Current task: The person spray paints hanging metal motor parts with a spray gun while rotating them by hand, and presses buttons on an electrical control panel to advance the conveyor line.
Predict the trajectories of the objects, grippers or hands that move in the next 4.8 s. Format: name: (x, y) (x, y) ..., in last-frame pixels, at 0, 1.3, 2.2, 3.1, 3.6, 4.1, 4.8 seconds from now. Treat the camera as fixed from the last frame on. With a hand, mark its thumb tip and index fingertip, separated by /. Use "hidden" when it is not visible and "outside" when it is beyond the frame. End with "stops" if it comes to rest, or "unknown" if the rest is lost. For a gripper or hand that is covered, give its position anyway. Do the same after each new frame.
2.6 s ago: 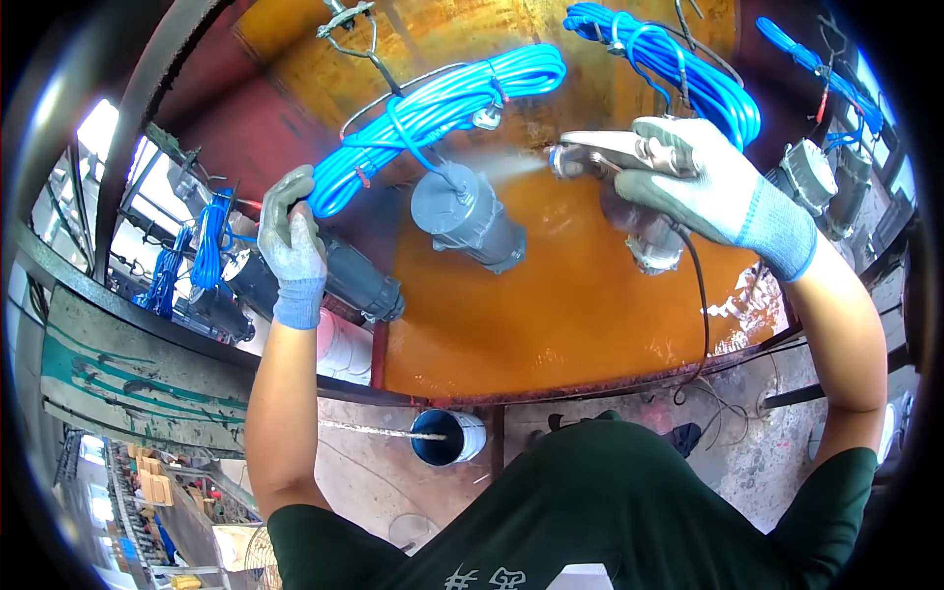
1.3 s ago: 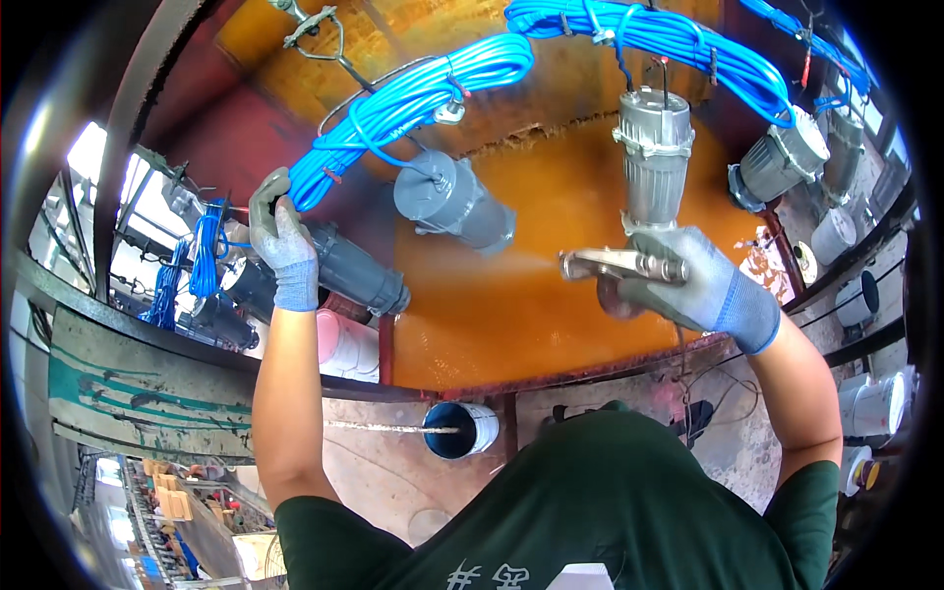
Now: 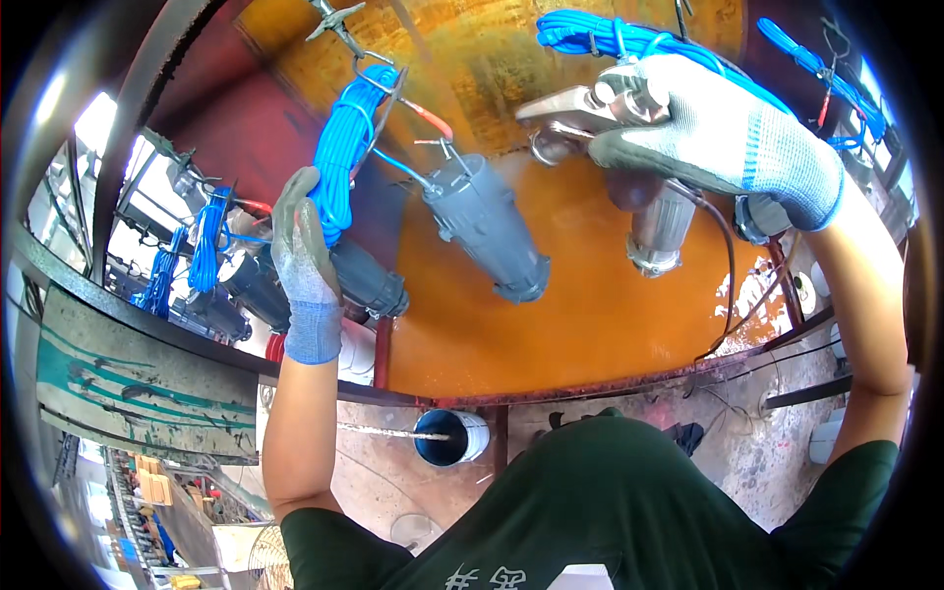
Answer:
metal paint spray gun: (587, 112) (559, 88) (627, 191) (658, 337) (628, 363) (600, 324) (599, 380)
gray motor with coiled blue cable: (487, 226) (479, 235) (462, 237) (485, 238) (469, 218) (435, 229) (445, 245)
left hand: (308, 204)/(312, 177) (299, 155)/(307, 140) (315, 132)/(316, 122) (297, 189)/(293, 177) (318, 215)/(308, 196) (376, 207)/(365, 167) (456, 443)/(457, 440)
right hand: (613, 154)/(606, 138) (567, 125)/(562, 107) (622, 236)/(629, 219) (651, 358)/(652, 343) (630, 378)/(636, 366) (595, 350)/(606, 334) (605, 390)/(610, 377)

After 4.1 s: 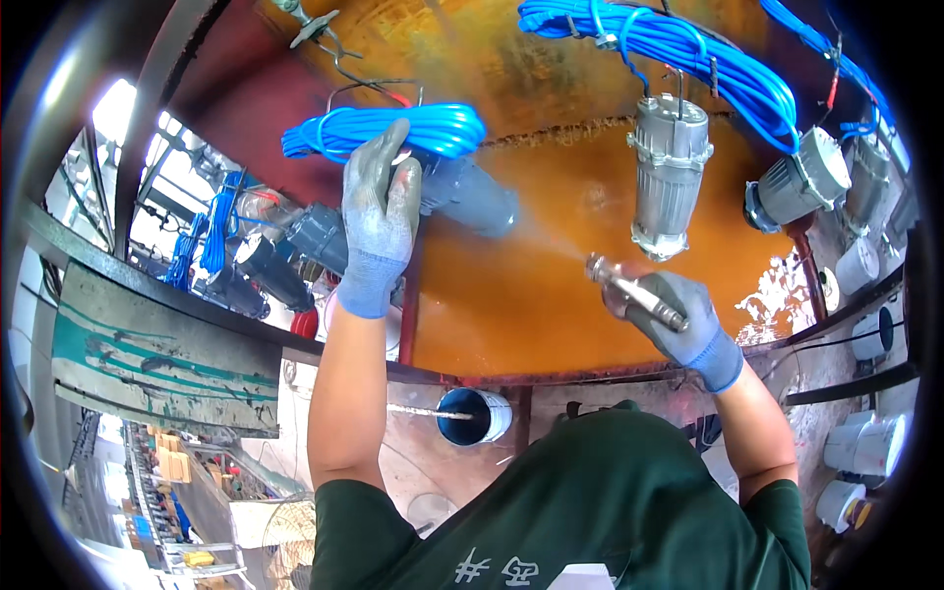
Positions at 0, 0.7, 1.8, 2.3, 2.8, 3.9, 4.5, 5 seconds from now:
metal paint spray gun: (631, 291) (627, 356) hidden hidden hidden (722, 454) (713, 438) (736, 454)
gray motor with coiled blue cable: (466, 196) (451, 220) stops
left hand: (410, 167)/(398, 129) (480, 419)/(481, 416) (543, 442)/(537, 438) (545, 444)/(544, 448) (547, 450)/(545, 451) (551, 452)/(547, 444) (543, 445)/(544, 448) (535, 433)/(535, 435)
right hand: (626, 318)/(637, 301) (633, 365)/(637, 353) (722, 464)/(729, 458) (720, 464)/(723, 462) (722, 462)/(723, 458) (713, 456)/(717, 454) (710, 449)/(713, 444) (730, 471)/(733, 465)

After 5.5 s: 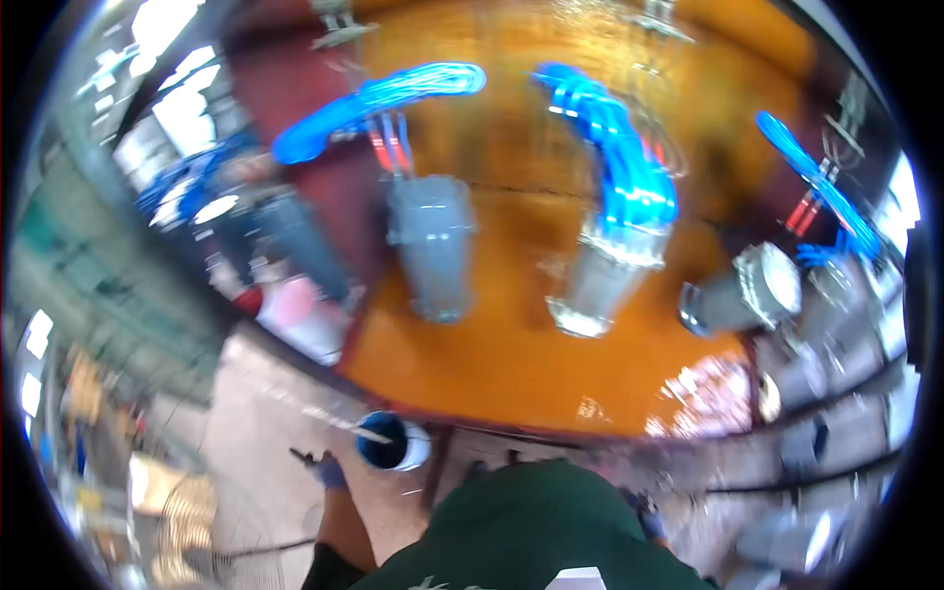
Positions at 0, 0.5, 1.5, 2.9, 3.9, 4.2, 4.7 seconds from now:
metal paint spray gun: hidden hidden hidden (593, 430) (620, 405) (614, 405) (619, 394)
silver-gray motor with coiled blue cable: (609, 270) (609, 270) (609, 270) (600, 267) (661, 303) stops
left hand: (321, 459)/(286, 454) (126, 392)/(109, 392) (146, 415)/(145, 403) (440, 211)/(432, 164) (394, 453)/(388, 451) (380, 467)/(372, 466) (526, 325)/(540, 286)
right hand: (632, 500)/(640, 495) (582, 425)/(594, 414) (589, 487)/(598, 480) (589, 444)/(595, 440) (607, 422)/(614, 417) (612, 419)/(618, 412) (616, 408)/(623, 403)

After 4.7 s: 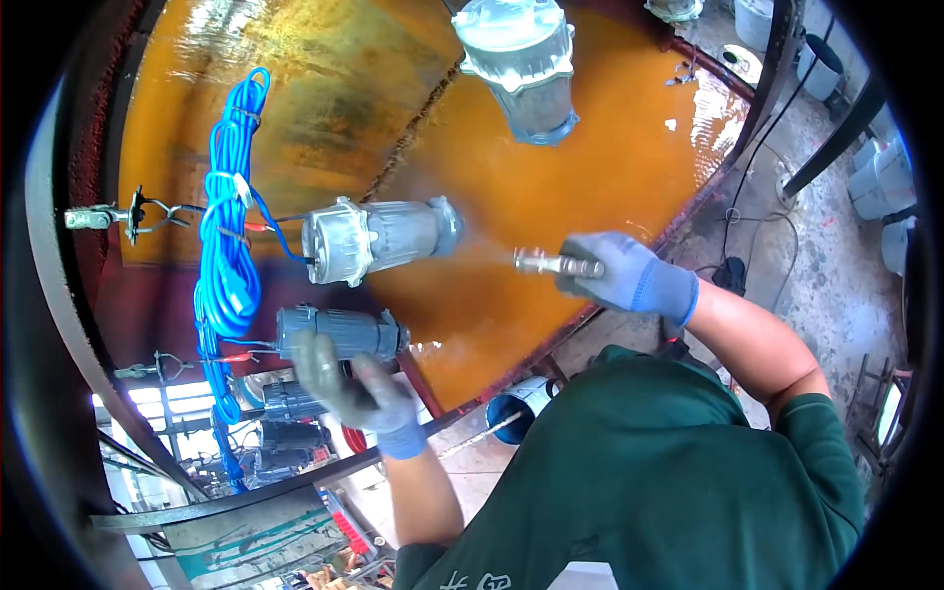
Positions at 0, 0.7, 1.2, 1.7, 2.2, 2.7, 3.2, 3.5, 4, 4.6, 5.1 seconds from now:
metal paint spray gun: (558, 265) (567, 275) (576, 236) (599, 246) (595, 268) (595, 281) (600, 261) (589, 304) (611, 242) (611, 267) (600, 295)
silver-gray motor with coiled blue cable: (379, 239) (399, 219) (399, 214) (407, 202) (401, 194) (393, 209) (405, 202) (402, 199) (387, 223) (400, 244) (389, 240)
left hand: (361, 357)/(327, 335) (221, 333)/(189, 327) (211, 353)/(203, 338) (239, 336)/(213, 334) (248, 329)/(222, 327) (238, 332)/(218, 331) (240, 328)/(217, 329) (237, 323)/(217, 324) (213, 303)/(203, 312) (205, 273)/(185, 269) (328, 248)/(309, 231)
right hand: (565, 283)/(573, 266) (576, 278)/(585, 271) (579, 267)/(580, 264) (597, 268)/(602, 262) (600, 287)/(604, 282) (601, 293)/(601, 283) (602, 293)/(602, 277) (599, 319)/(600, 305) (607, 270)/(604, 262) (611, 294)/(612, 283) (604, 305)/(605, 297)

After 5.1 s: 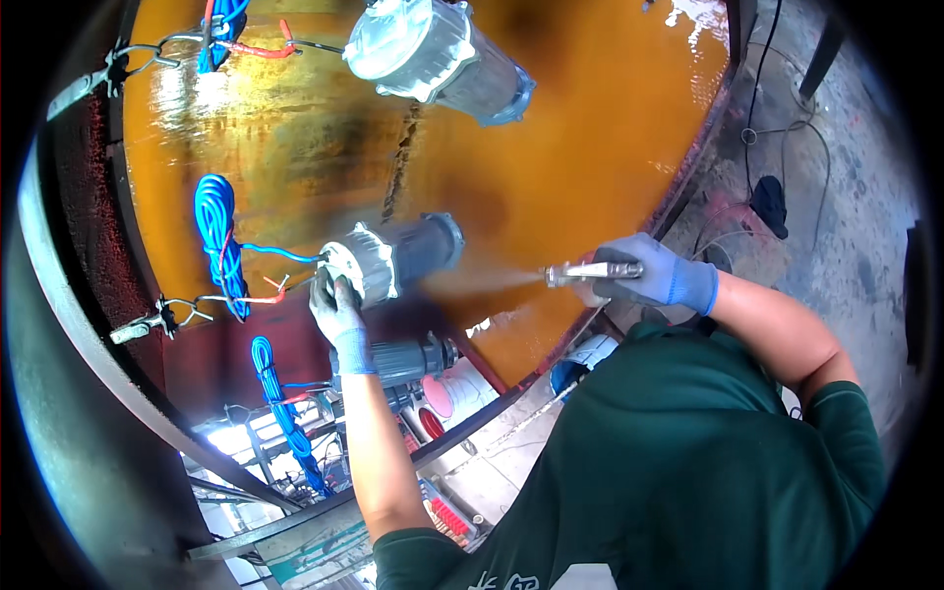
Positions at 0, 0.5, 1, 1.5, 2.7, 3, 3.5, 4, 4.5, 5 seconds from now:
metal paint spray gun: (593, 273) (598, 234) (590, 287) (575, 237) (569, 280) (548, 295) (540, 262) (572, 289) (585, 230) (555, 279)
left hand: (340, 278)/(322, 266) (338, 283)/(322, 268) (340, 293)/(326, 277) (224, 266)/(189, 257) (260, 339)/(218, 334) (270, 368)/(228, 362) (280, 391)/(248, 388) (276, 396)/(254, 397) (274, 390)/(254, 394) (240, 363)/(219, 361)
right hand: (598, 283)/(600, 273) (596, 266)/(601, 261) (598, 298)/(594, 281) (579, 273)/(582, 261) (579, 291)/(582, 277) (559, 300)/(557, 278) (545, 297)/(548, 275) (579, 293)/(579, 275) (587, 260)/(590, 250) (564, 291)/(564, 271)

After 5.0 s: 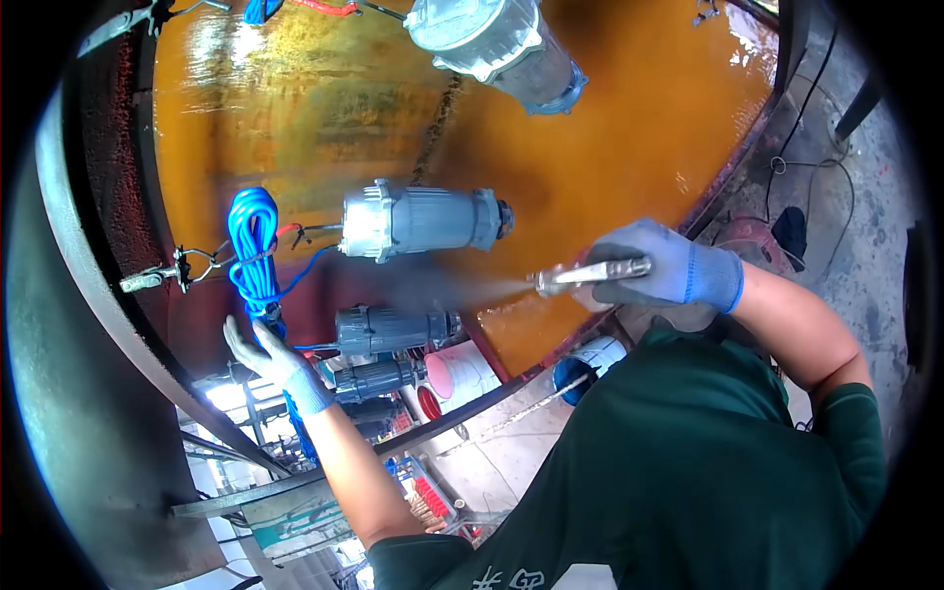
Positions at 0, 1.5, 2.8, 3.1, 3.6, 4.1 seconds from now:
metal paint spray gun: (590, 276) (632, 239) (644, 220) (656, 222) (515, 254) (306, 219)
silver-gray motor with coiled blue cable: (423, 221) (443, 208) (435, 208) (431, 222) (332, 307) (294, 370)
left hand: (252, 323)/(230, 318) (230, 310)/(243, 282) (256, 342)/(257, 333) (260, 337)/(261, 333) (278, 311)/(265, 309) (535, 337)/(524, 333)
right hand: (598, 289)/(599, 270) (631, 275)/(637, 264) (656, 229)/(663, 204) (681, 231)/(670, 196) (548, 275)/(541, 207) (357, 275)/(354, 240)

